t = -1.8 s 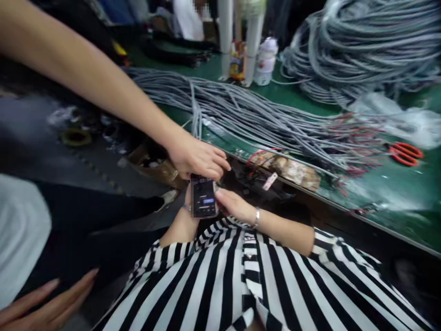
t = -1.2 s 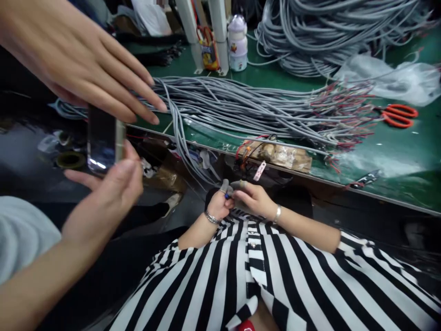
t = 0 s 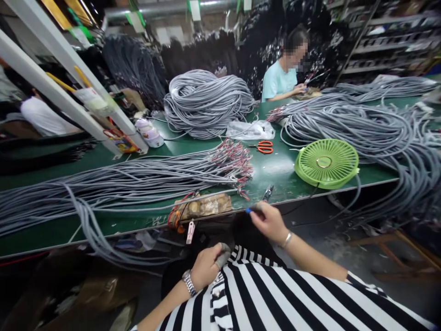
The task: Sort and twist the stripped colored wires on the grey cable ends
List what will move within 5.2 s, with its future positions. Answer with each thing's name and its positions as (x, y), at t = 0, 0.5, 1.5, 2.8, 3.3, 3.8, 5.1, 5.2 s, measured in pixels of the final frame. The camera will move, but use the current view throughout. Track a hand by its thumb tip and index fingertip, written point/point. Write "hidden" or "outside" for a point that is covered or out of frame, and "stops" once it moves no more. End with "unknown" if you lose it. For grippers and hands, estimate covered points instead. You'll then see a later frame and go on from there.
blue thimble: (248, 211) (256, 190) stops
grey cable with stripped end: hidden hidden hidden (121, 251) (132, 284) (142, 278) (121, 291) (122, 288)
left hand: (227, 252)/(228, 256) (221, 261)/(219, 266) (203, 285)/(220, 259) (148, 255)/(163, 252) (181, 283)/(190, 283) (179, 281)/(193, 281) (177, 264)/(176, 256) (178, 259)/(178, 252)
right hand: (251, 213)/(249, 212) (259, 188)/(260, 184) (205, 279)/(205, 269) (274, 180)/(275, 180) (183, 282)/(178, 268) (210, 244)/(218, 254) (188, 228)/(194, 236) (184, 227)/(192, 235)

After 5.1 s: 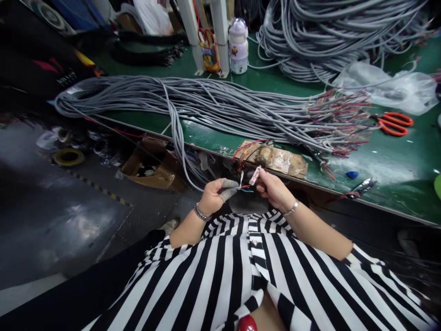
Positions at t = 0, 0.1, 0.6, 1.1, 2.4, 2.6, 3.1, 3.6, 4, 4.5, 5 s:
grey cable with stripped end: (195, 185) (196, 184) (202, 180) (204, 182) (202, 187) (199, 185) (204, 184) (201, 186) (203, 189) (201, 183) hidden
left hand: (238, 192)/(237, 186) (240, 189)/(239, 183) (246, 189)/(246, 183) (251, 192)/(250, 188) (242, 210)/(242, 206) (240, 196)/(240, 191) (247, 191)/(247, 187) (242, 202)/(242, 198) (246, 209)/(245, 205) (228, 192)/(231, 189) (269, 127)/(273, 117)
right hand: (259, 169)/(255, 179) (256, 166)/(256, 177) (261, 167)/(257, 179) (262, 166)/(252, 176) (266, 180)/(268, 189) (269, 169)/(258, 183) (262, 166)/(251, 178) (267, 175)/(255, 187) (249, 199)/(256, 203) (266, 183)/(262, 194) (263, 186)/(260, 197)

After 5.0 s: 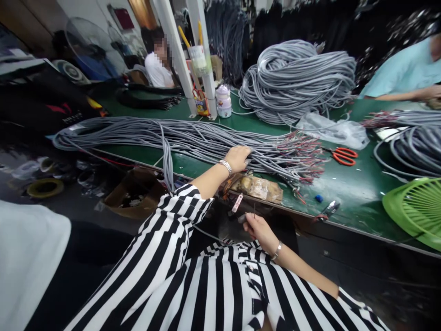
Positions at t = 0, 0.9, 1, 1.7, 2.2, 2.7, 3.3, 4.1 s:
grey cable with stripped end: (238, 153) (195, 210) (191, 211) (209, 205) (207, 208) (206, 213) (206, 210) (199, 209)
left hand: (248, 160)/(251, 152) (235, 243)/(233, 242) (232, 243)/(231, 242) (251, 241)/(249, 235) (252, 242)/(248, 237) (242, 230)/(244, 229) (241, 231)/(240, 231) (228, 224)/(227, 228)
right hand: (246, 212)/(245, 223) (245, 214)/(244, 223) (244, 215)/(242, 222) (257, 223)/(253, 222) (260, 223)/(253, 226) (264, 227)/(255, 217) (245, 227)/(246, 227) (231, 227)/(229, 216)

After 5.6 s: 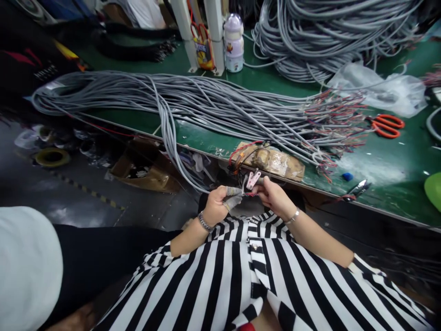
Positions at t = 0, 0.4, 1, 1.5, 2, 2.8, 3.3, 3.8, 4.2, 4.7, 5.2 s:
blue thimble: (347, 177) (347, 177) (347, 177) (347, 177) (347, 177) (347, 177) (347, 177) (347, 177) (347, 177) (326, 187) (253, 211)
grey cable with stripped end: (197, 187) (198, 187) (202, 186) (203, 187) (202, 192) (198, 187) (200, 186) (196, 197) (202, 188) hidden hidden
left hand: (240, 199)/(240, 193) (246, 192)/(244, 189) (249, 196)/(249, 195) (247, 203)/(245, 202) (244, 217)/(243, 214) (241, 197)/(243, 192) (244, 200)/(245, 196) (231, 210)/(233, 209) (225, 206)/(234, 201) (254, 215)/(260, 212) (250, 215)/(248, 200)
right hand: (264, 175)/(256, 189) (257, 170)/(255, 181) (257, 170)/(252, 182) (265, 175)/(254, 188) (255, 194)/(256, 209) (259, 171)/(250, 183) (262, 170)/(247, 183) (264, 189)/(257, 199) (345, 183)/(337, 181) (331, 189)/(324, 183) (253, 204)/(258, 203)

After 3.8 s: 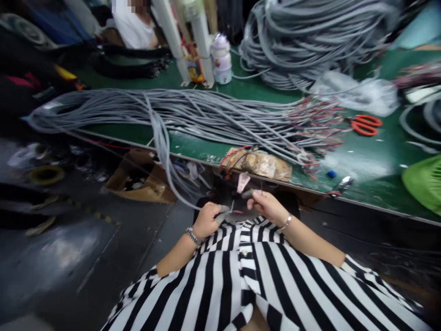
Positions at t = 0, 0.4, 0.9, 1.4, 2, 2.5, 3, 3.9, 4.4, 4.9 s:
blue thimble: (331, 174) (331, 174) (308, 186) (241, 214) (244, 211) (240, 208) (243, 215) (253, 196) (248, 197) (246, 203)
grey cable with stripped end: (189, 204) (195, 196) hidden hidden hidden hidden hidden hidden hidden hidden
left hand: (223, 215)/(226, 214) (219, 212)/(228, 207) (243, 217)/(249, 214) (237, 217)/(236, 203) (242, 215)/(234, 197) (236, 209)/(229, 196) (239, 216)/(237, 197) (246, 204)/(249, 197) (249, 214)/(257, 205) (243, 210)/(236, 192)
right hand: (252, 192)/(247, 202) (325, 180)/(319, 179) (311, 187)/(306, 182) (240, 207)/(246, 206) (240, 216)/(239, 211) (251, 204)/(248, 205) (241, 215)/(238, 208) (249, 195)/(237, 207) (246, 198)/(244, 199) (249, 204)/(249, 201)

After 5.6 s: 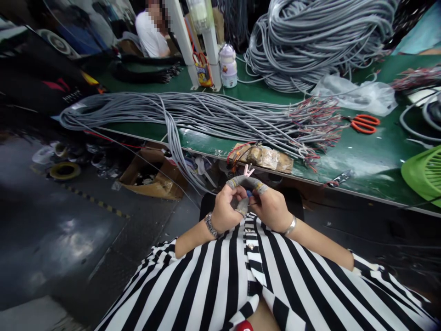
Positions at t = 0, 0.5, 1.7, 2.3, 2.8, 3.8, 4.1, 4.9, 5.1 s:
blue thimble: (249, 194) (258, 192) (255, 205) (261, 199) (280, 179) (316, 121) (318, 124) (330, 112) (306, 117)
grey cable with stripped end: hidden hidden hidden hidden hidden (235, 121) (224, 106) (209, 196) (211, 197)
left hand: (247, 202)/(247, 186) (245, 200)/(245, 187) (256, 211)/(255, 205) (266, 210)/(282, 201) (272, 202)/(279, 183) (232, 129)/(234, 124) (235, 111)/(228, 110) (211, 203)/(218, 205) (212, 204)/(219, 206)
right hand: (253, 197)/(246, 187) (252, 191)/(249, 178) (248, 202)/(243, 190) (254, 196)/(247, 194) (276, 171)/(267, 168) (312, 118)/(306, 116) (315, 118)/(309, 120) (326, 107)/(318, 109) (297, 117)/(293, 113)

